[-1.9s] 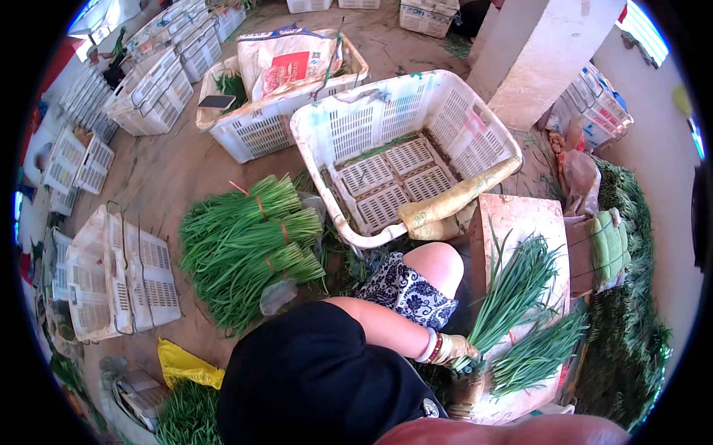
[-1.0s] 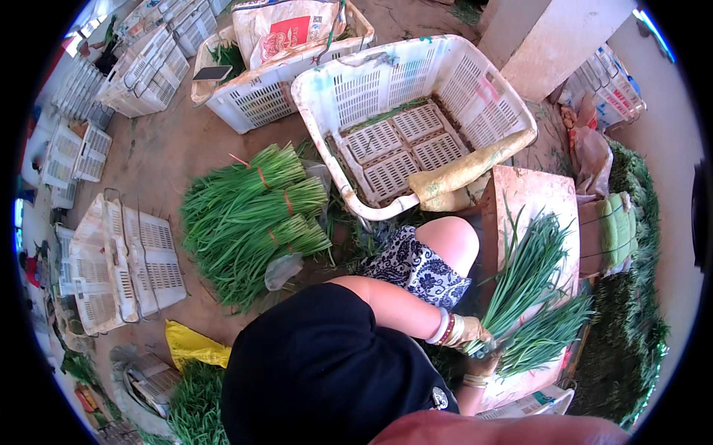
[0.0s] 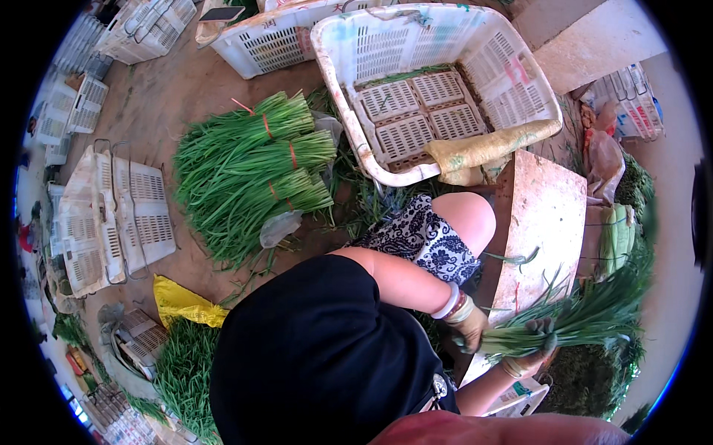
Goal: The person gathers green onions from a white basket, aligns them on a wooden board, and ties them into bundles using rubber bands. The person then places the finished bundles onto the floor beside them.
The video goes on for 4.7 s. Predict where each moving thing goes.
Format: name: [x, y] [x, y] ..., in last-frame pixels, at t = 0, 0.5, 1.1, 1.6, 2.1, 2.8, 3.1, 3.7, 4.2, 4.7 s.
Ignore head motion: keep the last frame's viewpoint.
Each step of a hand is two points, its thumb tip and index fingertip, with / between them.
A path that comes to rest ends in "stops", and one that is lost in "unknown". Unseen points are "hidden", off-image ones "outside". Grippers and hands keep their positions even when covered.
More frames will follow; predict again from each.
bunch of green onions: [568, 320] [555, 324] [543, 244] [532, 239] [546, 253] [538, 251] [522, 235] [556, 227] [569, 268] [541, 325]
left hand: [466, 352]/[470, 352] [494, 309]/[493, 305] [520, 310]/[530, 287] [551, 226]/[559, 220] [560, 220]/[561, 213] [551, 204]/[552, 205] [549, 190]/[551, 192] [540, 279]/[545, 268] [547, 312]/[558, 290] [514, 302]/[512, 289]
right hand: [554, 338]/[552, 319] [538, 337]/[542, 324] [479, 305]/[510, 303] [534, 354]/[543, 340] [488, 337]/[508, 332] [501, 338]/[517, 333] [495, 394]/[501, 378] [492, 290]/[533, 290] [499, 310]/[522, 306] [537, 321]/[535, 335]

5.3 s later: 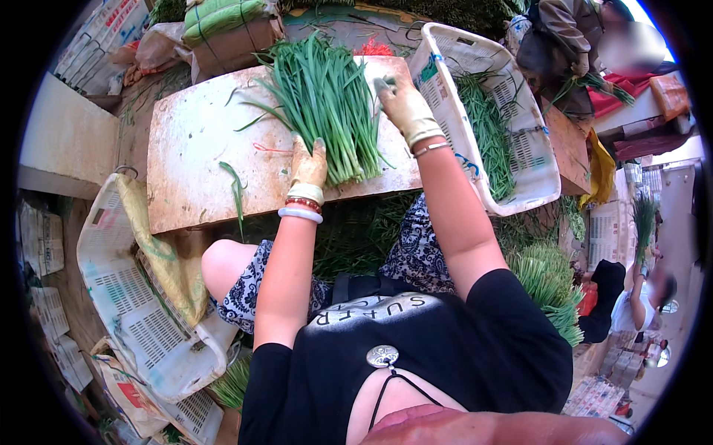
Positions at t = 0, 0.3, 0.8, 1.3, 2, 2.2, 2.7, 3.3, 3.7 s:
pile of green onions: [325, 109] [322, 95] [323, 112] [323, 112] [323, 112] [323, 112] [319, 112] [312, 99] [321, 106]
thin red tie: [274, 149] [274, 149] [274, 149] [274, 149] [318, 143] [325, 141] [308, 123] [292, 129] [379, 116]
left hand: [320, 137]/[296, 135] [323, 137]/[296, 131] [280, 150]/[274, 137] [248, 162]/[251, 163] [261, 141]/[262, 140] [274, 130]/[275, 129] [296, 125]/[296, 124] [285, 130]/[285, 129] [253, 136]/[233, 124]
right hand: [375, 87]/[387, 83] [341, 146]/[344, 144] [370, 129]/[374, 133] [421, 141]/[420, 132] [397, 129]/[391, 126] [392, 119]/[392, 113] [321, 123]/[326, 116] [314, 134]/[317, 125] [483, 103]/[483, 103]

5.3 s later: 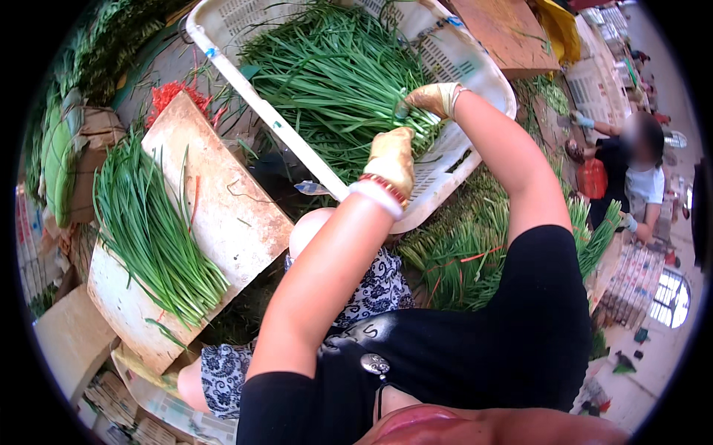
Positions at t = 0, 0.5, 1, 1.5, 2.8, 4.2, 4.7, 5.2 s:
bunch of green onions: [351, 98] [350, 98] [374, 40] [433, 24] [132, 392] [91, 370] [101, 344] [87, 336]
left hand: [410, 154]/[405, 143] [396, 150]/[396, 134] [413, 150]/[412, 125] [384, 129]/[418, 71] [125, 384]/[119, 375] [134, 341]/[115, 336] [138, 340]/[125, 318] [178, 362]/[163, 357]
right hand: [397, 110]/[394, 119] [394, 130]/[395, 124] [446, 71]/[438, 66] [500, 162]/[478, 130] [178, 369]/[157, 372] [148, 385]/[102, 346] [142, 375]/[105, 348] [99, 346]/[79, 328]

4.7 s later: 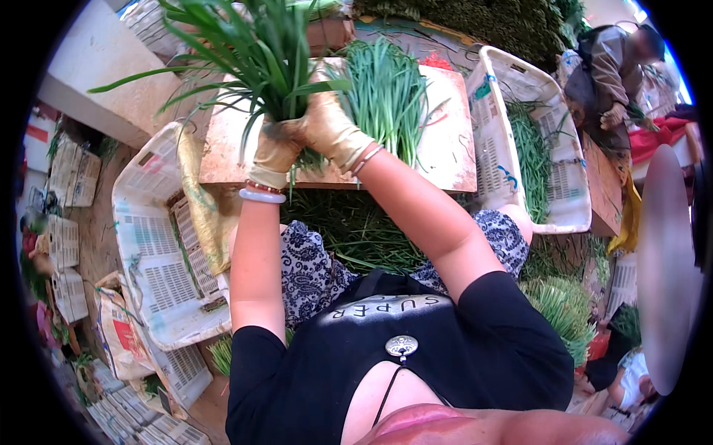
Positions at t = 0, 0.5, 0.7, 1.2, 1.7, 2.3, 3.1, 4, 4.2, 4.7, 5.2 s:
bunch of green onions: [273, 72] [405, 45] [412, 88] [355, 110] [274, 159] [369, 163] [371, 168] [351, 155] [355, 156] [361, 170] [361, 174]
left hand: [293, 119]/[300, 100] [343, 157]/[346, 138] [360, 122]/[395, 116] [305, 106]/[307, 94] [289, 152]/[271, 127] [390, 195]/[374, 161] [364, 198]/[363, 169] [337, 166]/[329, 139] [338, 168]/[335, 140] [342, 183]/[349, 153] [338, 183]/[350, 157]
right hand: [271, 127]/[287, 74] [399, 57]/[394, 37] [434, 83]/[415, 58] [399, 123]/[386, 112] [448, 147]/[445, 134] [401, 158]/[409, 131] [411, 162]/[412, 138] [534, 190]/[540, 175] [465, 181]/[470, 163] [466, 161]/[467, 148] [427, 168]/[418, 154]

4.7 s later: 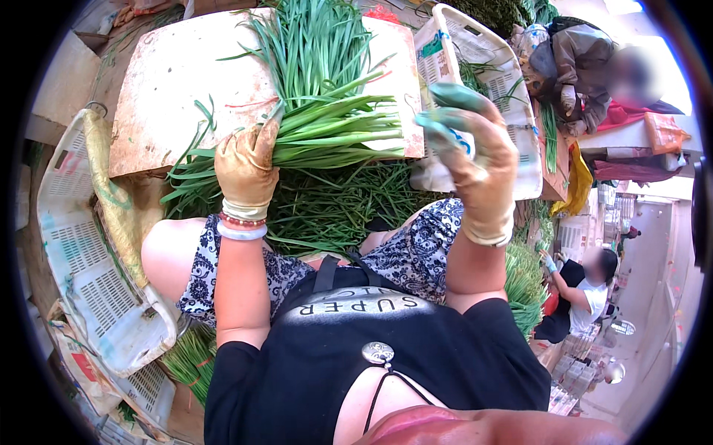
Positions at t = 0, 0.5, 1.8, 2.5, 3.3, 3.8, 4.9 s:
bunch of green onions: [287, 139] [286, 146] [230, 104] [270, 108] [257, 110] [264, 115] [87, 171]
left hand: [265, 156]/[271, 119] [259, 157]/[272, 124] [204, 134]/[206, 100] [262, 130]/[245, 104] [241, 128]/[215, 98] [265, 132]/[226, 100] [105, 209]/[189, 68]
right hand: [430, 128]/[431, 111] [375, 135]/[362, 116] [395, 200]/[392, 175] [337, 104]/[339, 88] [511, 102]/[508, 84] [449, 158]/[427, 83] [199, 215]/[158, 191]

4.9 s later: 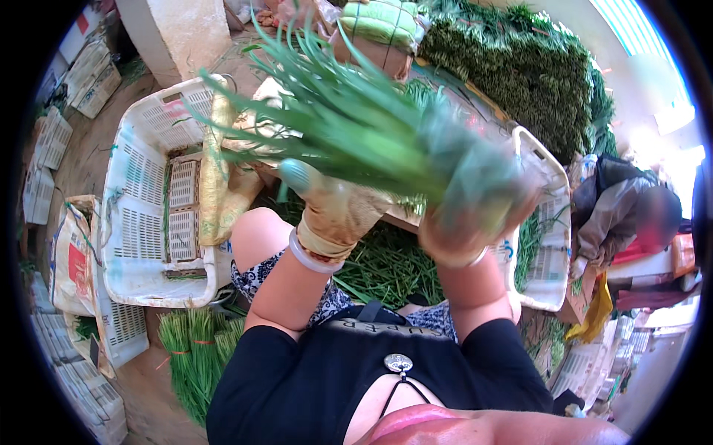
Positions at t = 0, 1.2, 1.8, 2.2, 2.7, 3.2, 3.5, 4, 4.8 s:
pile of green onions: [423, 106] [423, 106] [438, 142] [445, 143] [452, 146] stops
bunch of green onions: [373, 133] [487, 126] hidden hidden hidden hidden hidden hidden hidden
left hand: [306, 158]/[378, 117] [429, 110]/[422, 91] [399, 161]/[379, 152] [416, 169]/[378, 139] [408, 161]/[380, 140] [412, 169]/[384, 141] [405, 169]/[379, 141] [406, 169]/[379, 141] [411, 172]/[388, 137]
right hand: [427, 191]/[430, 171] [460, 155]/[473, 133] [403, 171]/[426, 176] [396, 180]/[417, 173] [420, 167]/[431, 172] [424, 178]/[437, 172] [426, 174]/[440, 169] [428, 173]/[436, 173] [427, 171]/[428, 170]

